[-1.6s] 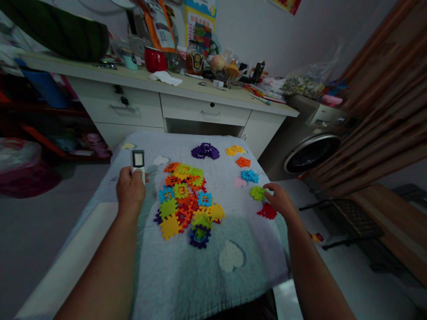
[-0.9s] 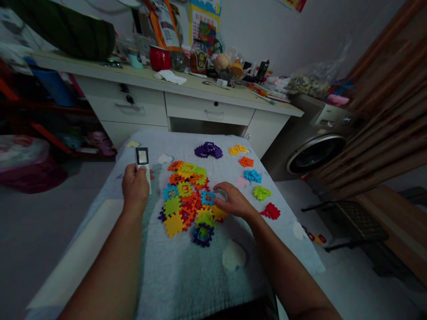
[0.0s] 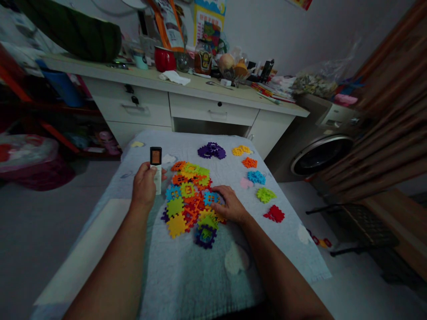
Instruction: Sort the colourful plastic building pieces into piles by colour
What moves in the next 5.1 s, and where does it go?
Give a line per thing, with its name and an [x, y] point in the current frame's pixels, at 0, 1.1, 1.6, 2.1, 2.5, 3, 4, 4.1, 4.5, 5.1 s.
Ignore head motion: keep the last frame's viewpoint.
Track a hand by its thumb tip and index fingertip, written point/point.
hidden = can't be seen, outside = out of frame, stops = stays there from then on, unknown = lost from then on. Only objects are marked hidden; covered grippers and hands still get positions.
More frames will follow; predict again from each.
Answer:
white remote control: [155, 168] [154, 169] [155, 168] [148, 164] [148, 164] [154, 169] [148, 169] [148, 169] [146, 167] [148, 158]
blue square frame piece: [211, 197] [212, 198] [212, 198] [213, 197] [223, 185] [249, 164] [256, 175] stops
left hand: [156, 168]/[159, 168] [155, 169]/[157, 169] [156, 169]/[157, 167] [152, 173]/[148, 165] [153, 176]/[143, 165] [150, 180]/[145, 165] [155, 185]/[141, 177] [154, 185]/[140, 178] [145, 181]/[136, 171] [158, 177]/[148, 169]
right hand: [210, 205]/[211, 191] [211, 207]/[211, 192] [211, 208]/[211, 192] [211, 207]/[212, 191] [223, 193]/[225, 181] [248, 168]/[250, 163] [266, 177]/[265, 175] [260, 179]/[259, 177] [220, 198]/[217, 195] [220, 195]/[220, 191]

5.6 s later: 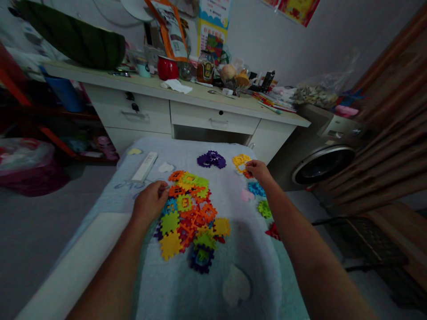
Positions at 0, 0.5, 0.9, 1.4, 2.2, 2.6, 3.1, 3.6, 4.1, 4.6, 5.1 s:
yellow frame piece: [243, 167] [243, 158] stops
lime green square piece: [202, 182] [202, 182] [202, 182] [202, 182] [204, 188] [214, 191] [254, 185] [259, 208] [261, 212] stops
small stack of red pieces: [273, 231] [273, 231] [273, 231] [273, 231] [273, 231] [273, 231] [273, 231] [273, 231] [279, 234] [280, 241] [281, 240]
right hand: [245, 167]/[246, 166] [247, 159]/[244, 157] [245, 162]/[242, 158] [208, 192]/[206, 181] [204, 195]/[204, 187] [210, 200]/[210, 185] [252, 192]/[250, 179] [256, 215]/[258, 200] [274, 228]/[276, 218] [274, 242]/[273, 230] [214, 208]/[213, 197]

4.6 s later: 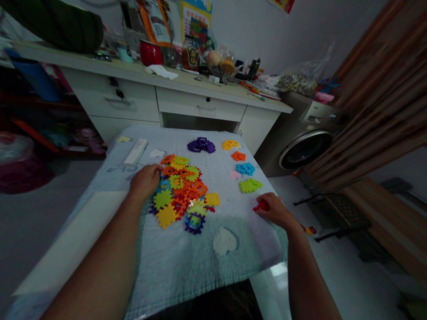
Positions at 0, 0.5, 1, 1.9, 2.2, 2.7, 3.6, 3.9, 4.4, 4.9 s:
lime green square piece: [192, 172] [192, 172] [190, 172] [215, 172] [257, 176] [255, 183] stops
lime green frame piece: [180, 162] [180, 162] [180, 162] [180, 162] [180, 162] [180, 162] [180, 162] [181, 162] [224, 172] [251, 184]
right hand: [258, 210]/[257, 201] [204, 184]/[203, 175] [193, 177]/[193, 172] [217, 180]/[216, 168] [256, 180]/[258, 174] [260, 186]/[261, 185] [183, 167]/[186, 155] [185, 167]/[183, 163] [231, 176]/[225, 171] [254, 192]/[252, 184]

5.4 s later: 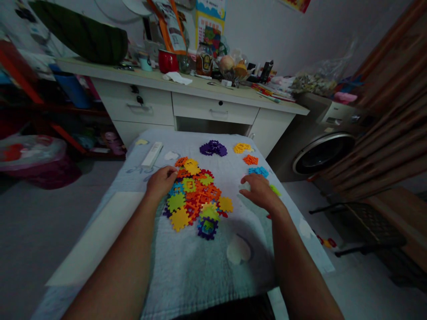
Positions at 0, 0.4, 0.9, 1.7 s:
orange frame piece: [213, 193] [214, 190] [223, 183] [242, 157]
right hand: [240, 192]/[240, 185] [210, 198]/[212, 190] [223, 183]/[227, 175] [241, 161]/[243, 159]

